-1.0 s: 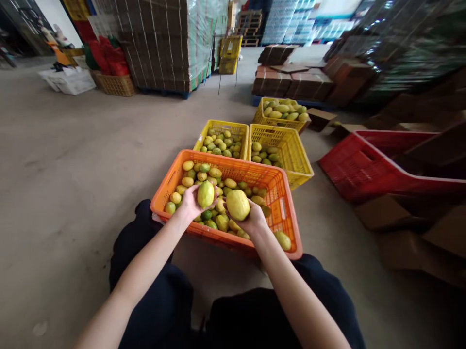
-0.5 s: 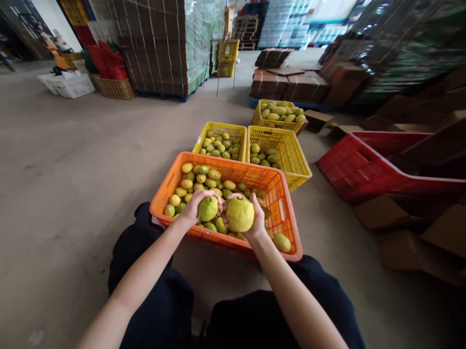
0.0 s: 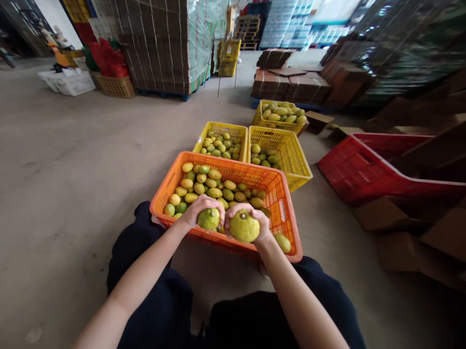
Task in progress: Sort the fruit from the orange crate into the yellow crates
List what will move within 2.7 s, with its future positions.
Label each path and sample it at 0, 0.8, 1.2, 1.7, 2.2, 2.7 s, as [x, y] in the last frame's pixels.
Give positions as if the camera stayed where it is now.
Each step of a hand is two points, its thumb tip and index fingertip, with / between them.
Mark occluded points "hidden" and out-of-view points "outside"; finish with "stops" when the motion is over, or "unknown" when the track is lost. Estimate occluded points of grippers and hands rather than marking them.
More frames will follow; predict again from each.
small yellow-green lemon: [209, 218] [205, 200] [203, 199] [198, 202] [192, 210] [196, 204]
large round yellow lemon: [245, 227] [241, 206] [231, 210] [230, 209] [228, 218] [225, 213]
left hand: [218, 205]/[221, 220] [199, 184]/[205, 189] [198, 183]/[202, 187] [197, 188]/[205, 191] [198, 193]/[202, 204] [193, 190]/[205, 187]
right hand: [251, 211]/[230, 217] [246, 191]/[237, 194] [234, 194]/[228, 196] [233, 197]/[225, 193] [226, 198]/[218, 205] [228, 195]/[219, 195]

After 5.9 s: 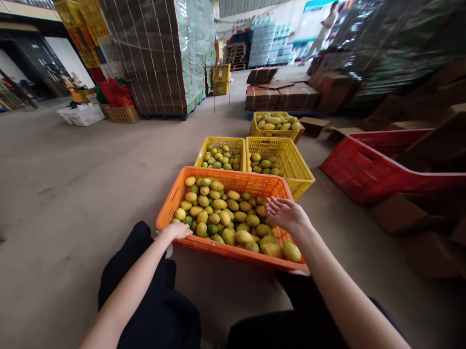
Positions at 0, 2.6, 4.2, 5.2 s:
large bumpy pale green lemon: hidden [215, 194] [274, 207] [243, 204]
round pale yellow-green lemon: hidden hidden [205, 198] [215, 201]
left hand: [193, 233]/[190, 235] [221, 188]/[220, 198] [204, 198]/[200, 194] [220, 214]/[214, 192]
right hand: [274, 203]/[272, 197] [261, 197]/[260, 197] [277, 201]/[273, 200] [233, 215]/[247, 199]

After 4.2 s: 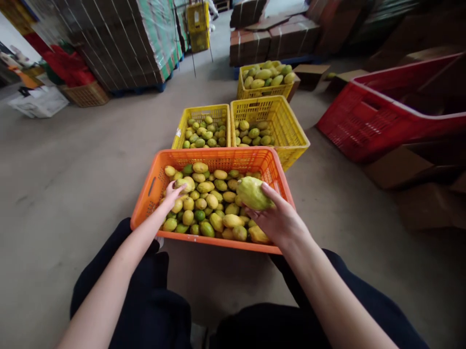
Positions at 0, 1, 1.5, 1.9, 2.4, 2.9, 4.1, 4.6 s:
large bumpy pale green lemon: [254, 193] [213, 198] [215, 201] [214, 202] [209, 212] [213, 207] [210, 216] [205, 219]
round pale yellow-green lemon: [186, 184] [180, 198] [187, 205] [187, 202] [179, 206] [177, 204] [176, 215] [176, 221]
left hand: [184, 185]/[180, 181] [187, 214]/[179, 186] [180, 204]/[187, 192] [174, 197]/[187, 190] [174, 192]/[184, 193] [168, 188]/[179, 188] [173, 196]/[180, 203] [174, 201]/[186, 209]
right hand: [258, 184]/[254, 183] [201, 214]/[219, 189] [215, 196]/[213, 192] [218, 196]/[207, 190] [209, 196]/[202, 199] [216, 190]/[206, 195] [208, 192]/[201, 200] [203, 196]/[198, 205]

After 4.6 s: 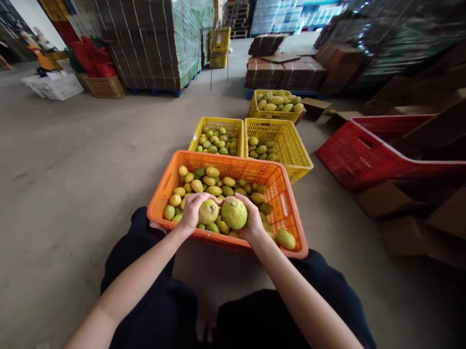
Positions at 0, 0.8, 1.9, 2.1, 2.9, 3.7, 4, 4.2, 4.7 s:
large bumpy pale green lemon: [234, 213] [236, 199] [243, 195] [242, 195] [237, 195] [233, 198] [224, 200] [221, 213] [217, 129]
round pale yellow-green lemon: [208, 211] [206, 198] [213, 191] [212, 191] [207, 191] [202, 194] [193, 192] [186, 190] [182, 186]
left hand: [208, 194]/[218, 203] [198, 188]/[210, 187] [207, 177]/[213, 173] [206, 179]/[212, 172] [202, 182]/[207, 171] [197, 180]/[205, 170] [186, 183]/[192, 174] [179, 185]/[184, 177] [175, 181]/[179, 173]
right hand: [234, 194]/[228, 201] [240, 189]/[229, 190] [253, 179]/[246, 175] [251, 180]/[245, 176] [245, 181]/[238, 177] [240, 185]/[233, 180] [229, 192]/[223, 191] [221, 196]/[218, 207] [221, 135]/[220, 137]

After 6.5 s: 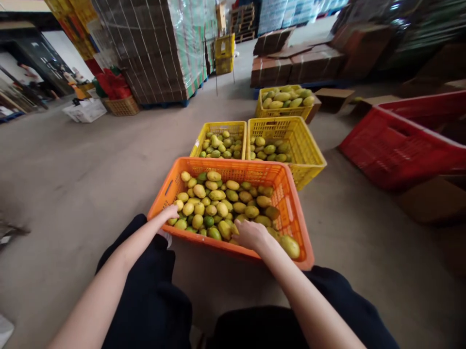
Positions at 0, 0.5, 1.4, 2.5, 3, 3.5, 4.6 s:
large bumpy yellow lemon: hidden hidden [227, 218] [227, 216] [227, 216] [230, 203] hidden
blemished green lemon: hidden hidden hidden hidden hidden [202, 182] [199, 198]
right hand: [234, 235]/[235, 228] [230, 225]/[232, 220] [221, 227]/[226, 207] [226, 224]/[228, 205] [227, 223]/[228, 205] [220, 210]/[228, 196] unknown

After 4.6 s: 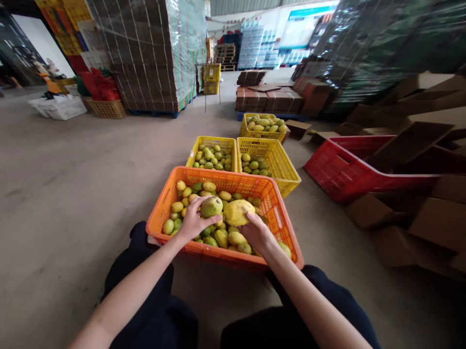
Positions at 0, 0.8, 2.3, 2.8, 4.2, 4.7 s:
large bumpy yellow lemon: hidden [234, 221] [234, 216] [245, 224] [240, 219] [237, 222]
blemished green lemon: [211, 207] [217, 212] [210, 212] [199, 206] [213, 212] [215, 213]
left hand: [221, 216]/[214, 198] [222, 225]/[218, 201] [203, 203]/[213, 204] [193, 193]/[207, 201] [225, 227]/[216, 202] [225, 227]/[219, 204]

